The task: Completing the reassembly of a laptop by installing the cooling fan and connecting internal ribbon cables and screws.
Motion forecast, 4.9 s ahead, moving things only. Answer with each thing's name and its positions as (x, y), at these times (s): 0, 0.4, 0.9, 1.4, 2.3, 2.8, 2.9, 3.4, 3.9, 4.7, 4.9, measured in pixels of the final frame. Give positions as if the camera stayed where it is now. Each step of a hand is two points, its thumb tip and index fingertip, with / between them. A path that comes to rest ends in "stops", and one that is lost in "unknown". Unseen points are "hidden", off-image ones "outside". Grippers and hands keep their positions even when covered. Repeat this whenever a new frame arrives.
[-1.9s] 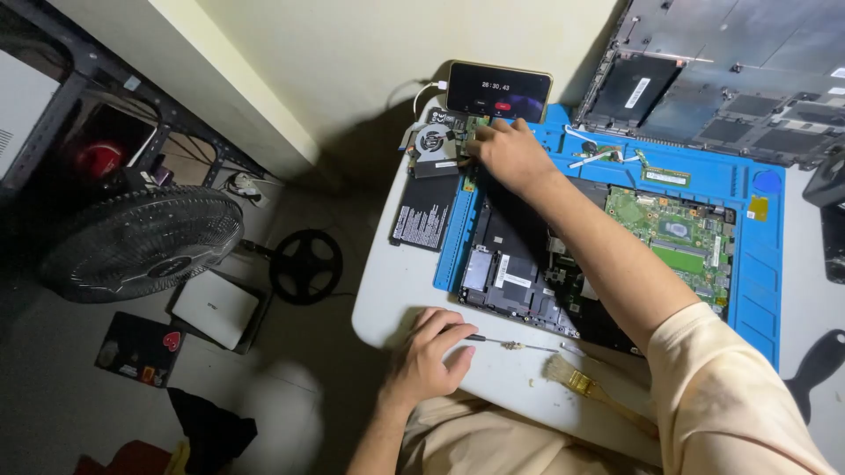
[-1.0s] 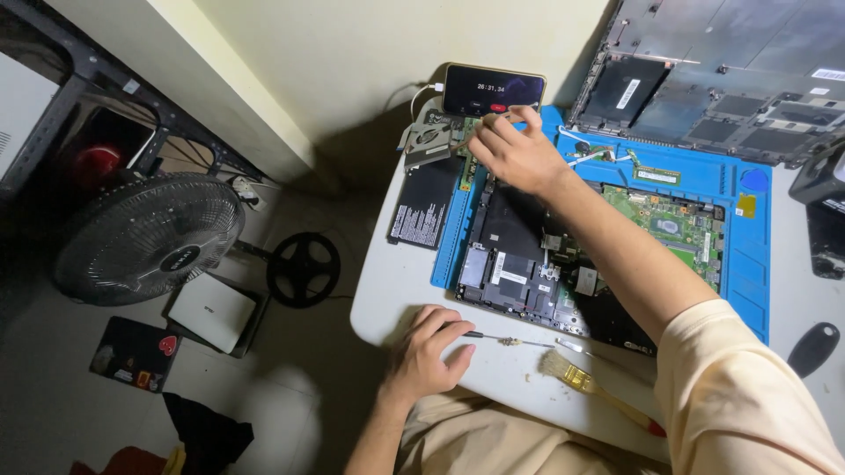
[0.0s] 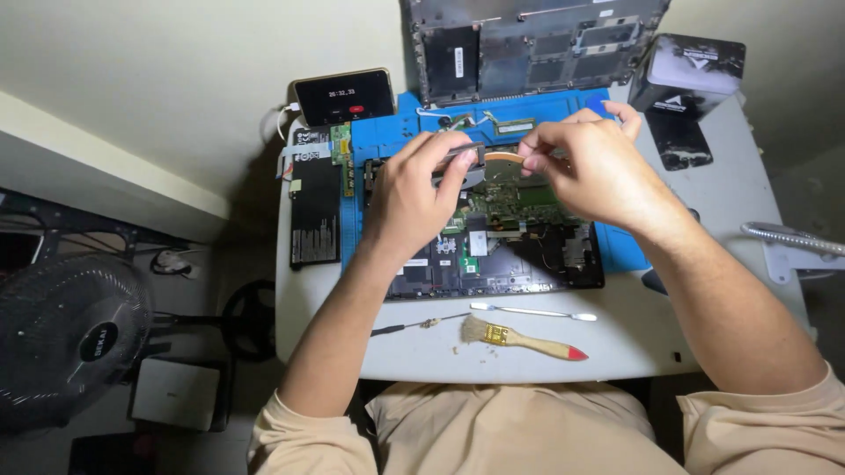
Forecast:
cooling fan with copper heat pipe: (470, 168) (468, 172) (400, 176) (419, 243) (476, 182) (478, 181) (479, 180) (479, 181) (472, 181) (458, 185) (457, 186)
left hand: (469, 154)/(474, 146) (462, 136)/(467, 132) (389, 139)/(392, 134) (416, 212)/(420, 210) (473, 152)/(476, 153) (473, 153)/(476, 154) (472, 152)/(475, 154) (476, 157)/(470, 147) (466, 178)/(469, 149) (435, 203)/(426, 183) (435, 203)/(427, 185)
right hand: (530, 160)/(534, 169) (586, 143)/(596, 112) (501, 206)/(502, 194) (466, 146)/(471, 144) (622, 152)/(619, 147) (586, 190)/(578, 182) (580, 195)/(563, 178) (579, 202)/(560, 176) (576, 201)/(556, 178) (463, 200)/(460, 157) (452, 214)/(450, 150)

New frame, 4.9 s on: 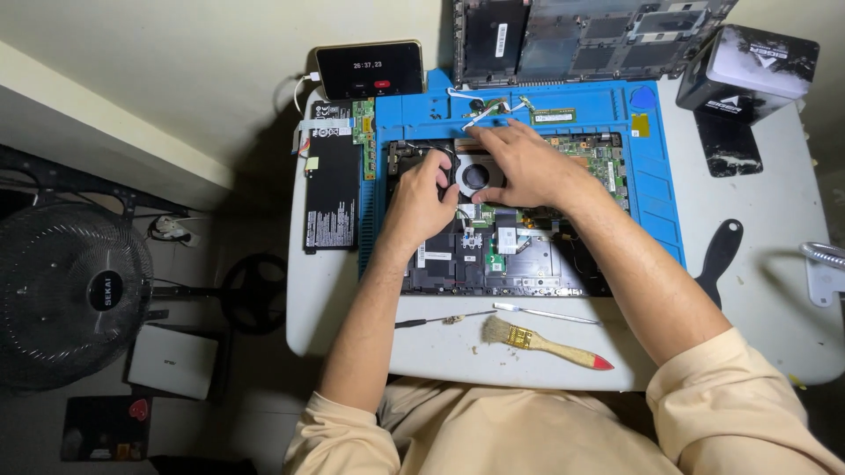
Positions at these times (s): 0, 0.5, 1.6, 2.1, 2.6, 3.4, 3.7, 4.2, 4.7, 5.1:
cooling fan with copper heat pipe: (479, 172) (482, 170) (483, 169) (487, 155) (491, 153) (487, 164) stops
left hand: (454, 189)/(448, 169) (454, 190)/(453, 167) (451, 173)/(451, 165) (460, 181)/(445, 175) (452, 170)/(451, 164) (450, 161)/(447, 166) (453, 164)/(448, 168) (441, 164)/(457, 160) (437, 172)/(460, 165) (434, 173)/(455, 160)
right hand: (473, 201)/(474, 132) (479, 204)/(479, 141) (486, 205)/(485, 147) (502, 191)/(512, 132) (504, 188)/(515, 130) (501, 198)/(507, 147) (494, 196)/(503, 145) (495, 194)/(506, 143) stops

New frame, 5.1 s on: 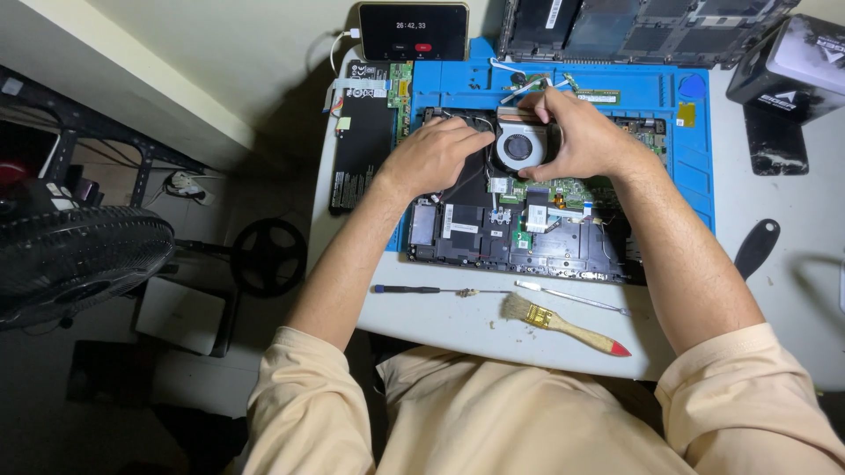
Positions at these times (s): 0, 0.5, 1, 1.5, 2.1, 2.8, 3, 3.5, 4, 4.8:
left hand: (465, 149)/(488, 138) (464, 155)/(490, 140) (464, 153)/(489, 139) (465, 149)/(488, 143) (462, 156)/(487, 141) (514, 163)/(521, 125) stops
right hand: (530, 178)/(549, 122) (529, 176)/(549, 120) (529, 182)/(547, 125) (518, 183)/(528, 127) (524, 187)/(507, 132) (543, 168)/(536, 122) (639, 136)/(642, 115) (650, 184)/(657, 168) (656, 180)/(664, 165) (614, 183)/(611, 164)

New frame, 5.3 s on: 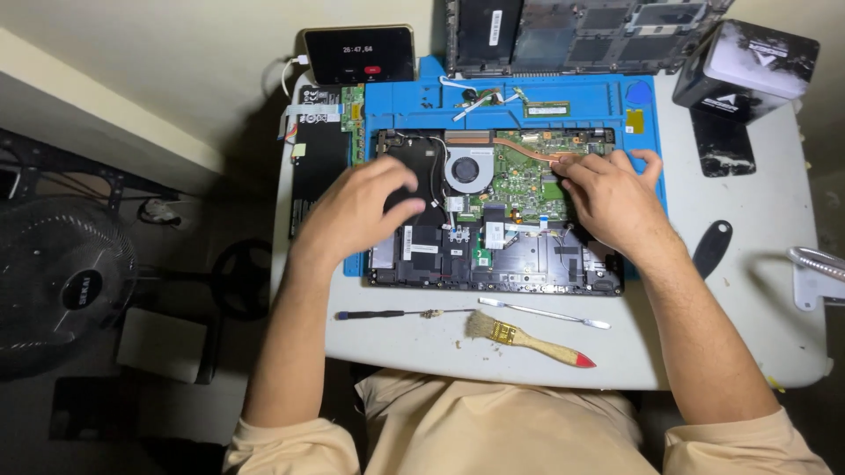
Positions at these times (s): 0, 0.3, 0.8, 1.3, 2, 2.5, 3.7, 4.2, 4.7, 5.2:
cooling fan with copper heat pipe: (471, 165) (466, 165) (471, 158) (487, 159) (500, 176) (498, 178) (503, 172) stops
dark precision screwdriver with blue cap: (403, 313) (399, 314) (401, 309) (427, 152) (549, 93) (553, 96) (588, 83) (585, 77) (581, 77) (588, 86)
left hand: (414, 204)/(415, 185) (367, 321)/(369, 286) (359, 310)/(360, 302) (392, 135)/(394, 128) (550, 81)/(551, 74) (556, 81)/(558, 76) (584, 88)/(601, 62) (589, 93)/(605, 54) (579, 86)/(593, 55) (587, 96)/(606, 62)
right hand: (565, 183)/(568, 181) (561, 179)/(563, 179) (570, 181)/(557, 160) (573, 181)/(560, 149) (582, 178)/(555, 155) (579, 178)/(552, 154) (569, 109)/(562, 95) (575, 109)/(567, 105) (567, 106)/(568, 91) (568, 106)/(590, 118)

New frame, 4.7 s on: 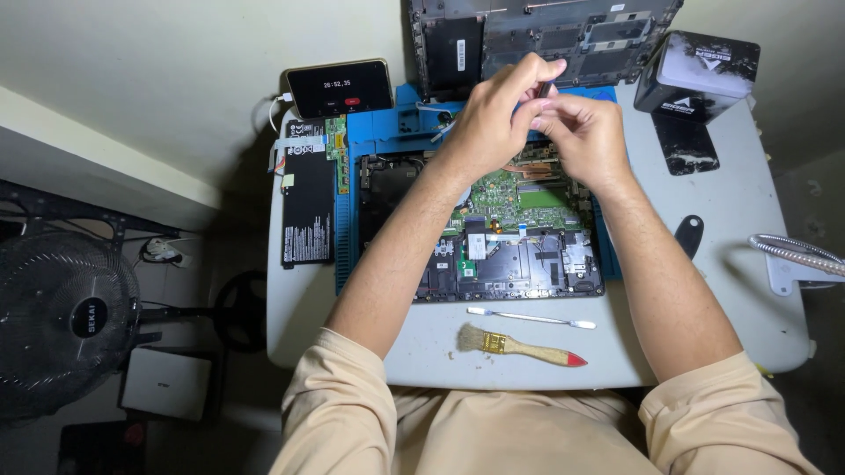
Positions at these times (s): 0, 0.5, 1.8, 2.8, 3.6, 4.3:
dark precision screwdriver with blue cap: (544, 92) (551, 100) (595, 85) (599, 88) (607, 90) (617, 86)
left hand: (542, 101)/(551, 72) (551, 109)/(562, 78) (600, 93)/(612, 56) (614, 98)/(617, 61) (620, 98)/(625, 72) (615, 92)/(636, 64)
right hand: (535, 120)/(534, 107) (537, 119)/(557, 129) (586, 106)/(596, 97) (594, 108)/(633, 94) (599, 106)/(631, 85) (606, 110)/(628, 74)

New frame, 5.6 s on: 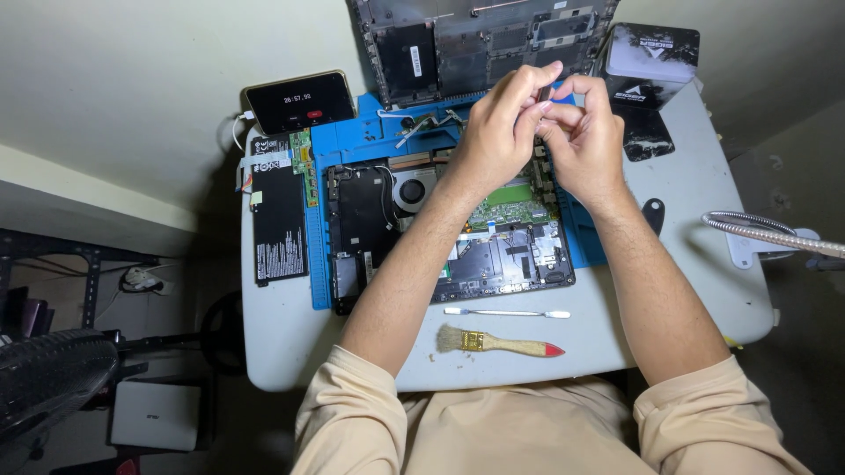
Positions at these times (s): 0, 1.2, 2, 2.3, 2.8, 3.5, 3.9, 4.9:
dark precision screwdriver with blue cap: (543, 96) (549, 106) (547, 102) (554, 104) (559, 108) (543, 103) (535, 106) (490, 114)
left hand: (539, 104)/(552, 72) (559, 113)/(564, 83) (556, 108)/(556, 79) (549, 113)/(558, 90) (556, 116)/(572, 89) (548, 112)/(552, 75) (544, 116)/(542, 79) (496, 124)/(498, 89)
right hand: (543, 120)/(561, 93) (543, 129)/(559, 88) (540, 129)/(576, 85) (542, 127)/(586, 103) (552, 131)/(577, 92) (552, 127)/(583, 109) (540, 133)/(574, 99) (493, 136)/(524, 112)

